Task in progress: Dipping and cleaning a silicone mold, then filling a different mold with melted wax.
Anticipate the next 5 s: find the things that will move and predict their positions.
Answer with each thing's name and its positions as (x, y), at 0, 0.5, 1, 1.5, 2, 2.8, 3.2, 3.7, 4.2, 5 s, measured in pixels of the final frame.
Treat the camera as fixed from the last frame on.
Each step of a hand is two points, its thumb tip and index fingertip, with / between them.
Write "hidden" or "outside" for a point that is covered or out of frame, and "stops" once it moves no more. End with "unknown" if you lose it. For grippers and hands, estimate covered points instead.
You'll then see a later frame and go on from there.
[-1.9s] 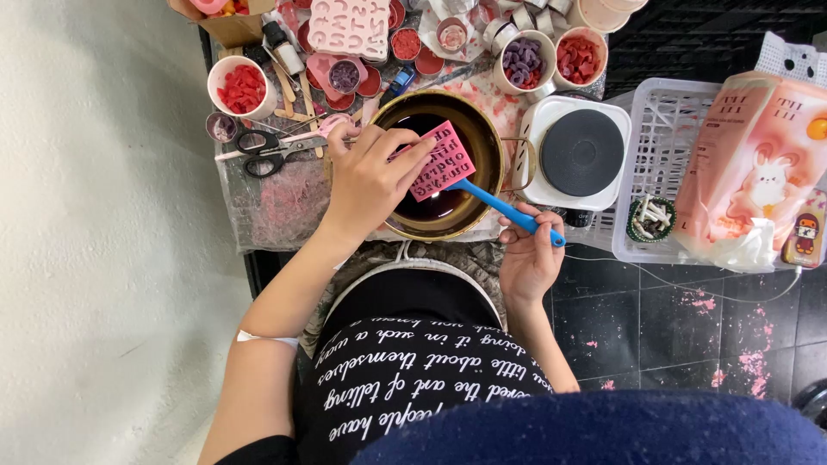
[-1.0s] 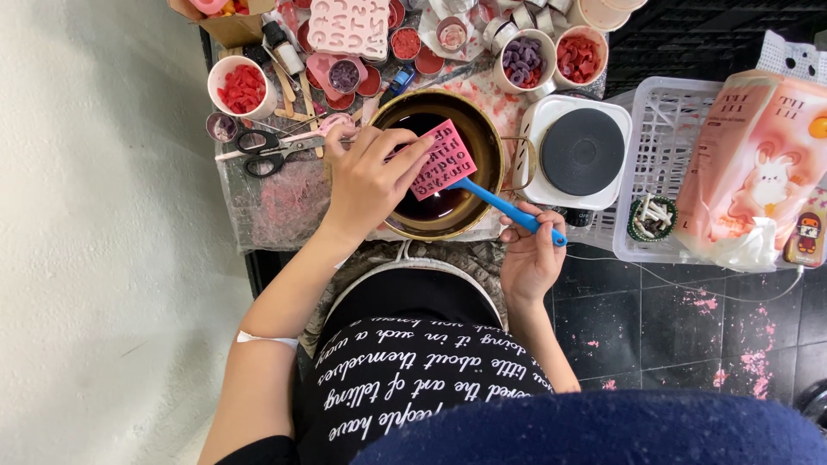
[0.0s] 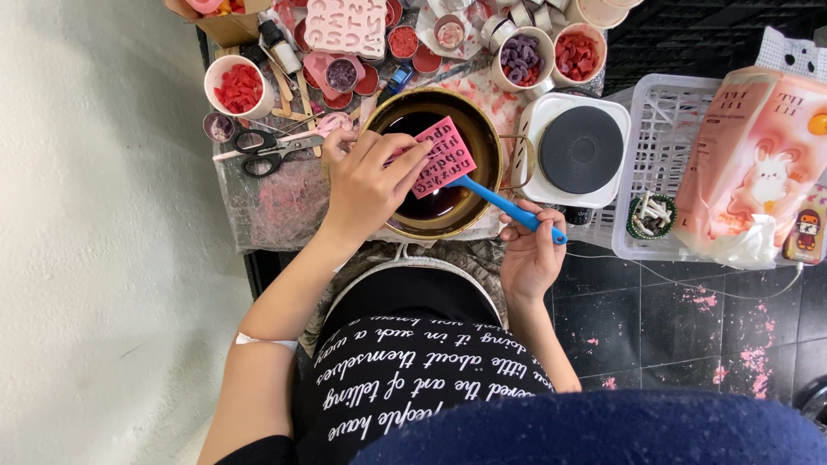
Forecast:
pink tweezers: hidden hidden hidden hidden (421, 150) (391, 149) (385, 151) (399, 161) hidden hidden
left hand: (420, 159)/(426, 147) (422, 159)/(428, 145) (423, 164)/(429, 148) (420, 159)/(425, 146) (423, 161)/(428, 148) (396, 155)/(396, 141) (388, 156)/(387, 141) (410, 174)/(411, 163) (422, 182)/(427, 169) (416, 173)/(419, 160)

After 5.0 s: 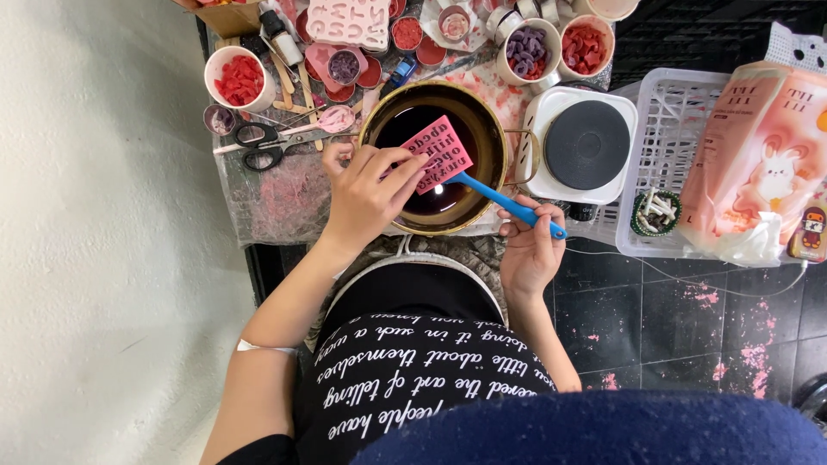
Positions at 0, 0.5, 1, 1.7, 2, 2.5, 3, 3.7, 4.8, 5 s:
pink lowercase alphabet silicone mold: (434, 154) (438, 150) (438, 152) (432, 154) (435, 155) (444, 159) (441, 166) (408, 168) (402, 170) (419, 168)
pink tweezers: hidden hidden (393, 186) (365, 161) (366, 165) (424, 139) (425, 143) (358, 134) stops
left hand: (418, 171)/(422, 158) (416, 184)/(419, 172) (407, 182)/(406, 165) (367, 165)/(363, 151) (368, 169)/(365, 155) (425, 149)/(442, 134) (425, 150)/(439, 137) (360, 138)/(357, 121) (357, 147)/(353, 129) (357, 147)/(353, 130)
right hand: (550, 217)/(539, 211) (555, 215)/(545, 209) (556, 216)/(546, 210) (527, 224)/(524, 218) (514, 231)/(513, 227) (525, 230)/(521, 226) (553, 217)/(550, 211) (532, 224)/(529, 216) (520, 218)/(519, 213) (561, 225)/(559, 217)

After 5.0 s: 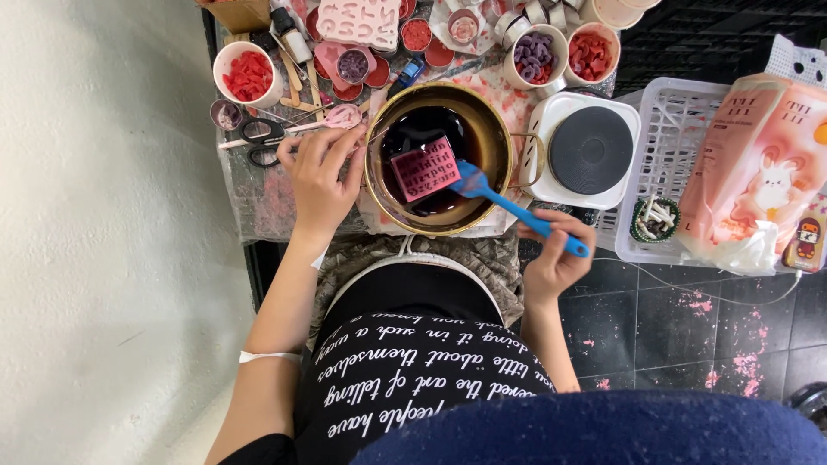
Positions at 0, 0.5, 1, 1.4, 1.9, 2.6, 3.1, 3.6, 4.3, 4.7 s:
pink lowercase alphabet silicone mold: (425, 169) (412, 160) (419, 157) (430, 155) (430, 155) (414, 145) (416, 144) (420, 138) (404, 142) (404, 136)
blue silicone spatula: (513, 208) (507, 195) (500, 179) (536, 189) (499, 188) (488, 201) (475, 195) (474, 191) (459, 182) (458, 181)
pink tweezers: (364, 137) (366, 142) (367, 143) (370, 142) (368, 142) (368, 143) (369, 148) (370, 154) (359, 166) (352, 162)
left hand: (365, 146)/(362, 128) (366, 147)/(362, 130) (366, 147)/(362, 130) (369, 150)/(366, 132) (368, 149)/(366, 132) (370, 152)/(367, 134) (367, 154)/(366, 135) (369, 160)/(369, 143) (371, 164)/(369, 147) (361, 161)/(359, 147)
right hand: (563, 230)/(560, 222) (537, 233)/(543, 221) (553, 192)/(548, 187) (592, 218)/(587, 210) (547, 206)/(546, 204) (539, 217)/(531, 214) (517, 222)/(511, 214) (522, 227)/(511, 214) (507, 206)/(492, 195) (504, 210)/(493, 198)

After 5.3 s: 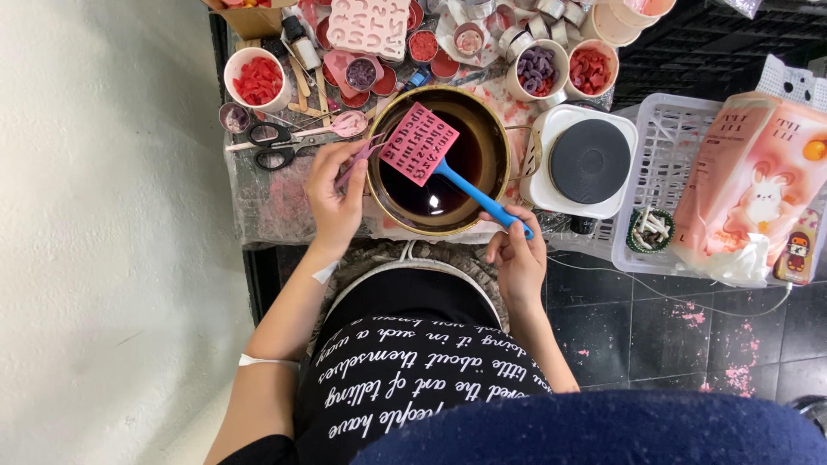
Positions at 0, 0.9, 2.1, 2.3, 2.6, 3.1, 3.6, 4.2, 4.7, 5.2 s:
pink lowercase alphabet silicone mold: (420, 143) (438, 158) (429, 177) (431, 173) (433, 176) (435, 173) (431, 184) (425, 192) (434, 178) (446, 145)
blue silicone spatula: (470, 190) (497, 200) (490, 210) (492, 209) (493, 211) (494, 210) (492, 217) (489, 221) (495, 214) (499, 194)
pink tweezers: (357, 159) (373, 167) (382, 137) (384, 134) (392, 131) (391, 122) (414, 125) (419, 125) (399, 75) (323, 166)
left hand: (365, 160)/(363, 144) (377, 173)/(383, 160) (392, 143)/(397, 129) (393, 140)/(400, 125) (394, 137)/(401, 122) (392, 126)/(398, 108) (412, 128)/(425, 122) (418, 133)/(429, 132) (393, 76)/(405, 67) (332, 156)/(329, 150)
right hand: (520, 222)/(507, 209) (559, 226)/(541, 216) (553, 233)/(536, 224) (555, 232)/(538, 223) (557, 234)/(538, 225) (556, 234)/(540, 224) (558, 237)/(539, 229) (556, 238)/(537, 232) (560, 237)/(543, 228) (553, 228)/(540, 216)

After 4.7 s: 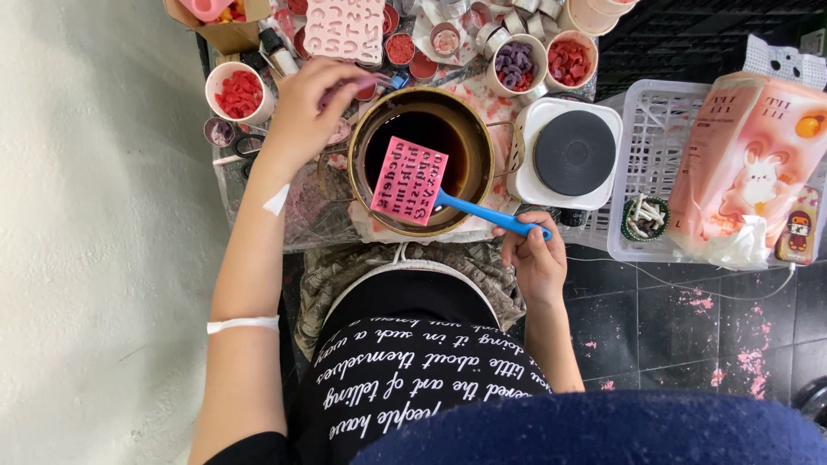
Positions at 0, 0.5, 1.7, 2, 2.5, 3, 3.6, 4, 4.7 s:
pink lowercase alphabet silicone mold: (410, 181) (418, 147) (437, 124) (438, 122) (439, 120) (445, 121) (439, 122) (432, 124) (281, 209)
blue silicone spatula: (474, 211) (477, 191) (487, 180) (486, 179) (488, 177) (492, 176) (489, 178) (483, 179) (350, 223)
pink tweezers: (362, 83) (299, 179) (384, 179) (393, 183) (416, 190) (351, 175) (363, 156) (366, 108) (122, 190)
gold metal pot: (421, 161) (421, 161) (421, 161) (421, 161) (421, 161) (421, 161) (423, 160) (432, 147) (437, 148)
left hand: (356, 84)/(367, 75) (306, 168)/(303, 162) (386, 165)/(391, 162) (394, 169)/(399, 166) (420, 187)/(425, 186) (355, 179)/(349, 169) (365, 163)/(356, 152) (368, 113)/(360, 102) (130, 201)/(127, 195)
right hand: (540, 228)/(523, 220) (533, 220)/(519, 209) (537, 219)/(524, 205) (536, 219)/(523, 205) (537, 217)/(524, 204) (541, 217)/(528, 203) (538, 217)/(526, 203) (535, 219)/(523, 204) (416, 226)/(400, 222)

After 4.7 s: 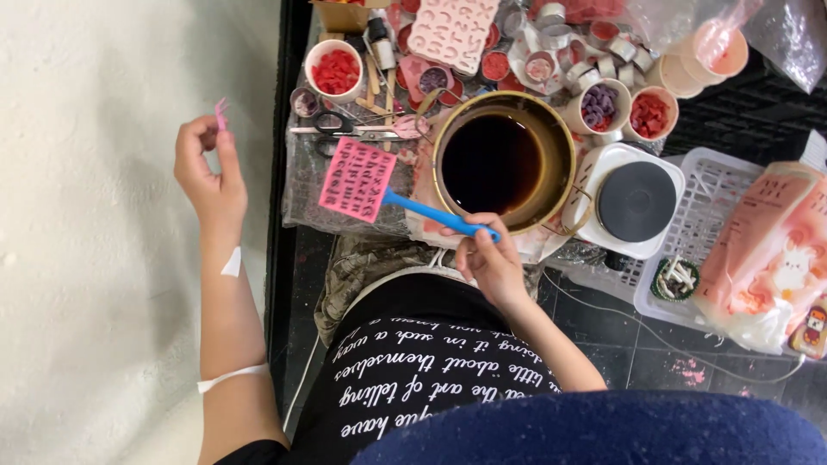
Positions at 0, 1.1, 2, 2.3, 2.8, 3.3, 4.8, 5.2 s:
pink lowercase alphabet silicone mold: (358, 180) (312, 193) (338, 178) stops
blue silicone spatula: (421, 211) (377, 218) (540, 199) (571, 203) (533, 206) (541, 191) (522, 195) (514, 196)
pink tweezers: (220, 119) (327, 206) (344, 176) (424, 172) (477, 173) (511, 183) (493, 166) (492, 160)
left hand: (223, 132)/(221, 126) (331, 202)/(322, 208) (352, 170)/(344, 164) (429, 174)/(429, 158) (473, 181)/(476, 169) (509, 185)/(506, 183) (490, 170)/(491, 166) (488, 166)/(491, 162)
right hand: (486, 230)/(471, 222) (424, 230)/(415, 222) (624, 245)/(602, 229) (617, 251)/(609, 240) (557, 248)/(561, 240) (588, 246)/(570, 248) (565, 252)/(549, 260) (556, 258)/(539, 263)

